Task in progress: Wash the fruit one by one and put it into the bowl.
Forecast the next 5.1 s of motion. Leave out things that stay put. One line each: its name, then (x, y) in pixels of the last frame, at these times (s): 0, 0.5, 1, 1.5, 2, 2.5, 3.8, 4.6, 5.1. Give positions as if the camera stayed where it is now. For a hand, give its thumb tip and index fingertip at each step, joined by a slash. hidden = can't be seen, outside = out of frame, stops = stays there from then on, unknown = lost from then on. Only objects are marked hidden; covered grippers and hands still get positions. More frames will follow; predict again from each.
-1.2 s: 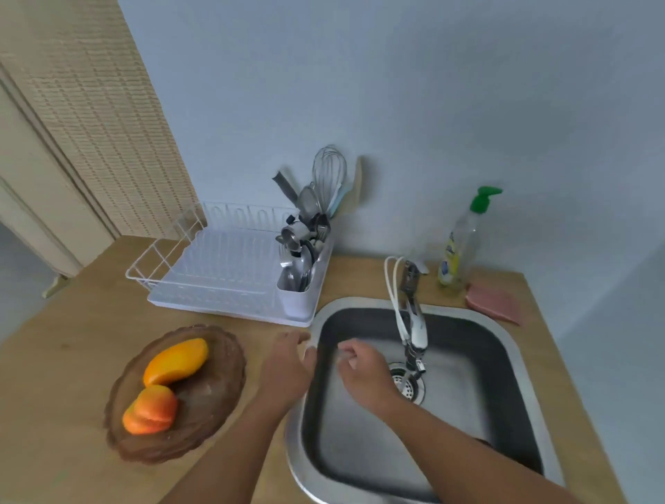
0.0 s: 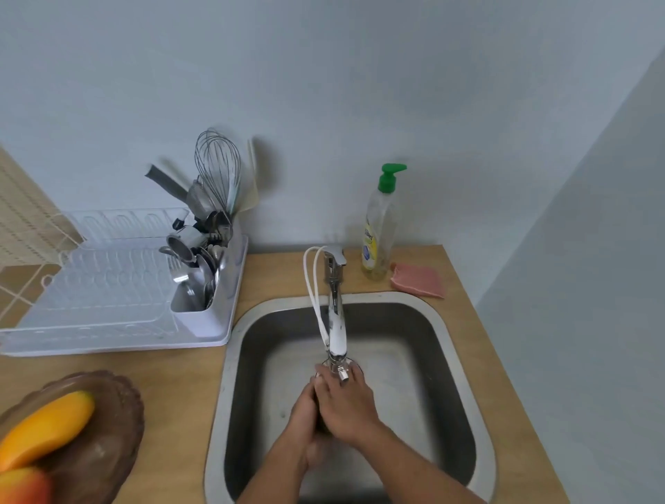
green papaya: (324, 416) (326, 411) (340, 399) (326, 393) (334, 400) (334, 415) (265, 391) (94, 456) (88, 463)
left hand: (325, 376)/(346, 382) (313, 387)/(346, 392) (327, 369)/(349, 374) (319, 377)/(338, 389) (322, 374)/(328, 376) (311, 385)/(347, 403) (251, 371)/(232, 362) (76, 484)/(44, 478) (126, 424)/(119, 406)
right hand: (322, 377)/(319, 364) (326, 369)/(323, 369) (336, 346)/(328, 356) (315, 393)/(318, 371) (337, 370)/(328, 376) (336, 368)/(329, 371) (289, 391)/(275, 406) (78, 431)/(101, 420) (150, 389)/(156, 364)

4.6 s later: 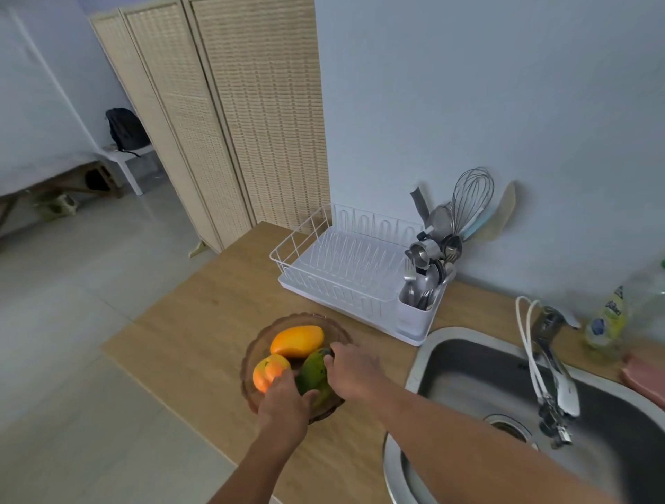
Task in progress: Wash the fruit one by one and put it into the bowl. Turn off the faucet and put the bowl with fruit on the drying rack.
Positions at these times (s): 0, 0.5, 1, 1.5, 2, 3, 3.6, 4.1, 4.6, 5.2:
green papaya: (316, 376) (311, 378) (311, 378) (311, 378) (311, 378) (311, 378) (317, 377) (296, 319) (358, 235) (366, 245)
brown glass fruit bowl: (297, 366) (297, 366) (297, 366) (297, 366) (297, 366) (303, 369) (301, 367) (279, 310) (342, 225) (354, 234)
left hand: (316, 387)/(298, 371) (361, 366)/(357, 351) (510, 452)/(501, 424) (486, 427)/(477, 404) (490, 425)/(480, 402) (267, 360)/(269, 352) (253, 355)/(250, 361) (224, 321)/(225, 319) (302, 217)/(298, 224) (313, 225)/(313, 226)
right hand: (325, 353)/(331, 354) (375, 350)/(377, 334) (567, 503)/(566, 486) (608, 341)/(593, 328) (589, 394)/(590, 349) (359, 359)/(357, 355) (354, 362)/(343, 358) (334, 291)/(333, 300) (388, 235)/(392, 228) (389, 245)/(394, 244)

